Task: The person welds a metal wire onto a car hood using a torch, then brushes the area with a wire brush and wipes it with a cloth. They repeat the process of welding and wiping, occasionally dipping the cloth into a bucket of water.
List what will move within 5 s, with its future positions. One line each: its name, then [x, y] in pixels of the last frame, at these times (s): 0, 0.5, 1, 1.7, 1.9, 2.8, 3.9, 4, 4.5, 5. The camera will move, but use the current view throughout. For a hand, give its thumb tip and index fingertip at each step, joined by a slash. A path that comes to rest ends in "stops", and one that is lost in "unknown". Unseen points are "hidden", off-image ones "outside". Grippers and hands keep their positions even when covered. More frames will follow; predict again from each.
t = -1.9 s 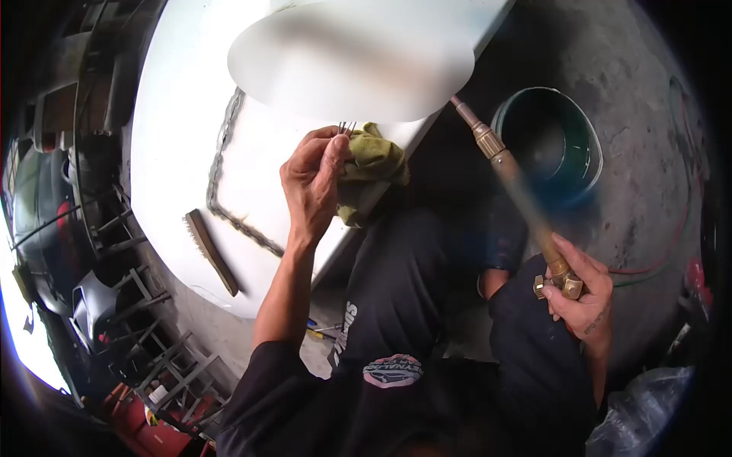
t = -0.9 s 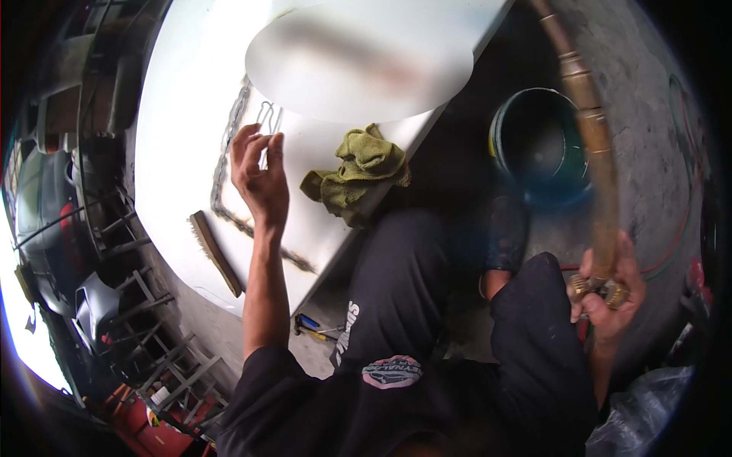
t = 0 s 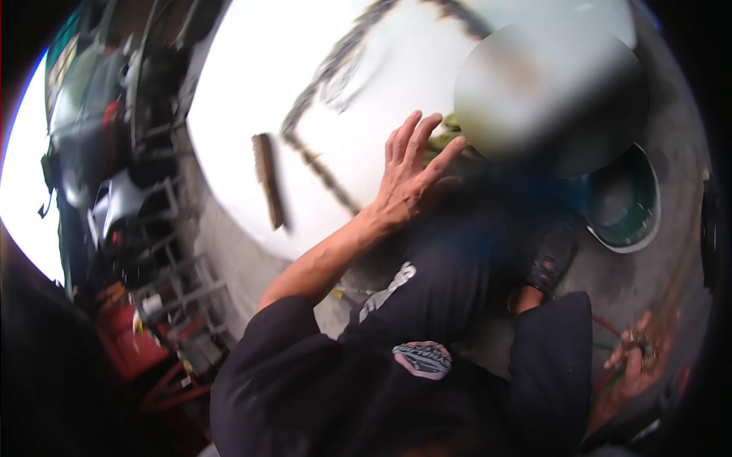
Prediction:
brass welding torch: [684, 268] [682, 260] [682, 274] [689, 290] [696, 294] hidden hidden hidden [703, 271] [702, 269]
wooden wire brush: [269, 179] [271, 163] [429, 15] [498, 102] [486, 40] [332, 74] stops
olive green cloth: [446, 137] [446, 137] [446, 137] [446, 137] [446, 137] [446, 137] [599, 245] [594, 251] [570, 183] [449, 40]
left hand: [454, 179]/[466, 145] [277, 177]/[279, 174] [425, 62]/[436, 43] [478, 114]/[520, 88] [453, 81]/[488, 45] [455, 183]/[495, 156] [605, 197]/[620, 208] [590, 174]/[618, 213] [577, 190]/[578, 182] [471, 13]/[465, 8]
right hand: [636, 348]/[671, 308] [636, 342]/[675, 296] [633, 352]/[676, 301] [634, 372]/[682, 323] [623, 387]/[674, 343] [634, 387]/[680, 337] [634, 395]/[680, 347] [630, 394]/[678, 349] [624, 395]/[672, 347] [628, 396]/[671, 345]

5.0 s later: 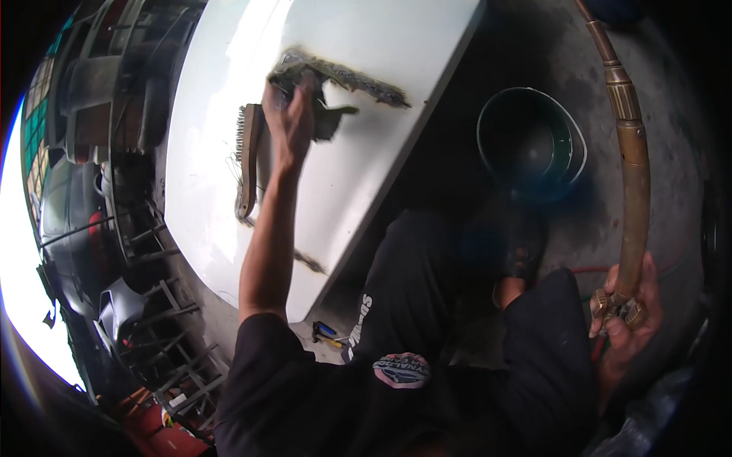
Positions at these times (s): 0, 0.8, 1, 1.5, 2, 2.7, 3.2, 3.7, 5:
brass welding torch: [633, 143] [645, 141] [640, 145] [631, 140] [636, 145] [645, 153] [642, 155] [648, 146] [635, 154]
olive green cloth: [311, 101] [477, 153] [473, 176] [427, 193] [436, 186] [442, 117] [358, 79] [496, 178] [475, 164]
left hand: [307, 76]/[308, 71] [467, 169]/[470, 149] [474, 181]/[488, 157] [413, 149]/[441, 156] [433, 173]/[431, 149] [453, 153]/[467, 133] [350, 88]/[365, 74] [475, 206]/[499, 184] [460, 195]/[473, 156]

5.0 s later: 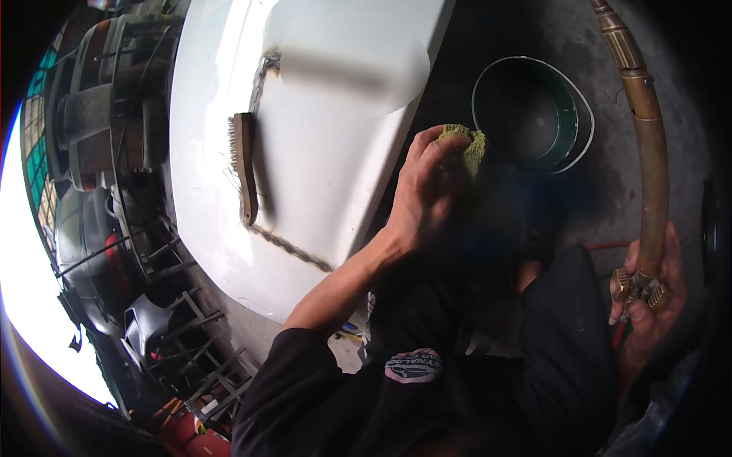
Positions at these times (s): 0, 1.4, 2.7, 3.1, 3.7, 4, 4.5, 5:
brass welding torch: [647, 120] [650, 115] [643, 113] [646, 121] [652, 127] [646, 119] [642, 105] [649, 113]
olive green cloth: [465, 149] [404, 84] [457, 123] [267, 56] [498, 187] [478, 158] [442, 119] [373, 72]
left hand: [458, 183]/[466, 139] [405, 118]/[421, 102] [449, 154]/[464, 126] [291, 66]/[293, 55] [483, 207]/[497, 183] [470, 188]/[487, 163] [433, 147]/[448, 125] [367, 97]/[379, 81]

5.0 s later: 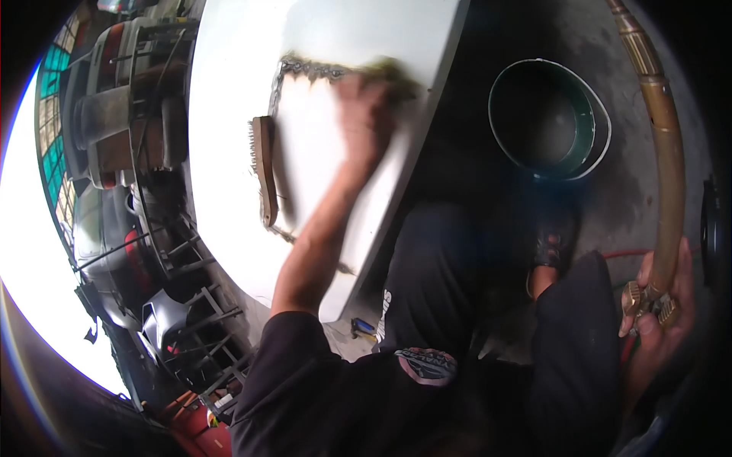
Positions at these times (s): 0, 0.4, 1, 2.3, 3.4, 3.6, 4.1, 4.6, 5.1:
olive green cloth: [389, 78] [494, 172] [468, 137] [480, 149] [439, 101] [344, 63] [534, 225] [368, 67] [506, 210]
left hand: [383, 102]/[395, 87] [482, 205]/[498, 180] [456, 165]/[470, 139] [477, 187]/[495, 160] [414, 130]/[424, 118] [338, 81]/[345, 73] [482, 264]/[516, 234] [364, 101]/[361, 81] [444, 264]/[456, 242]

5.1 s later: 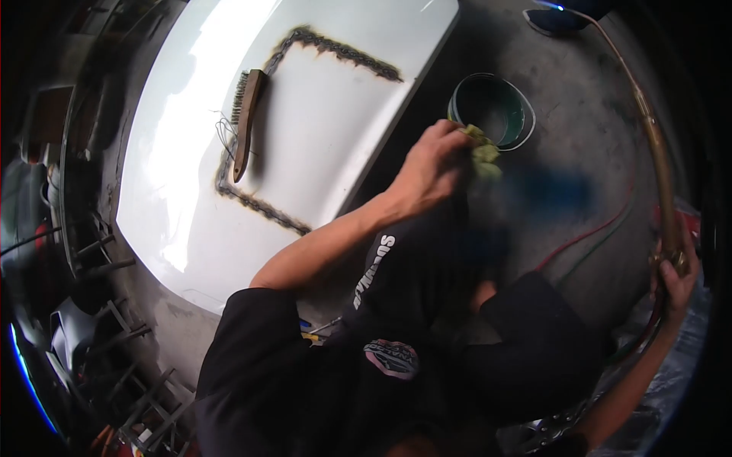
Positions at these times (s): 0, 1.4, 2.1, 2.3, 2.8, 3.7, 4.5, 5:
brass welding torch: [657, 143] hidden [506, 1] outside [438, 102] [423, 404] [364, 334] [378, 337]
bent thin metal wire: [226, 137] hidden hidden hidden hidden [225, 137] [232, 286] [227, 310]
wooden wire brush: [246, 123] [246, 123] [246, 123] [246, 123] [245, 106] [179, 192] stops
olive green cloth: [480, 151] [221, 254] stops
left hand: [460, 166]/[469, 148] [347, 352]/[338, 346] [291, 397]/[285, 393] [235, 348]/[225, 342] [243, 146]/[218, 120] [228, 149]/[204, 126] [225, 307]/[230, 284] [227, 325]/[238, 320]
right hand: [664, 262]/[675, 208] [564, 33]/outside [521, 19]/[500, 8] [488, 16]/outside [469, 195]/[471, 137] [405, 407]/[482, 377] [360, 402]/[375, 378] [383, 394]/[394, 369]

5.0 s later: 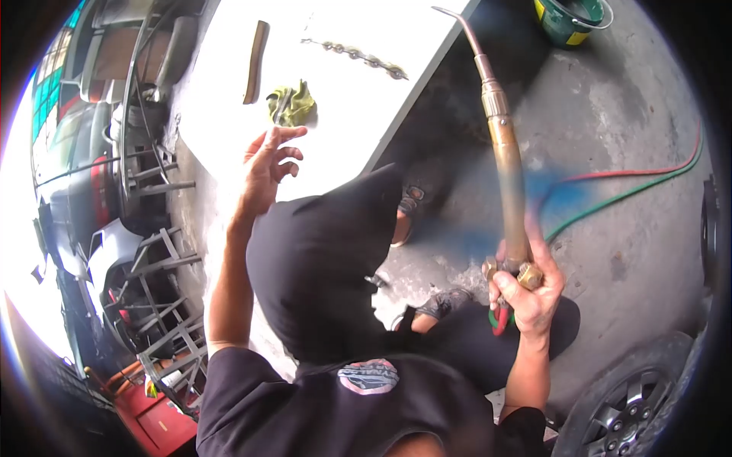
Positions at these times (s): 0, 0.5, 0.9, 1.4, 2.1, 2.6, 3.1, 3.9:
brass welding torch: [503, 143] [482, 149] [464, 146] [448, 143] stops
bent thin metal wire: [281, 119] [317, 98] [327, 100] [335, 95] stops
left hand: [275, 128]/[293, 131] [310, 107]/[323, 116] [317, 108]/[328, 120] [326, 101]/[334, 117] stops
right hand: [499, 275]/[526, 211] [492, 266]/[510, 209] [482, 258]/[494, 202] [468, 240]/[475, 189] stops

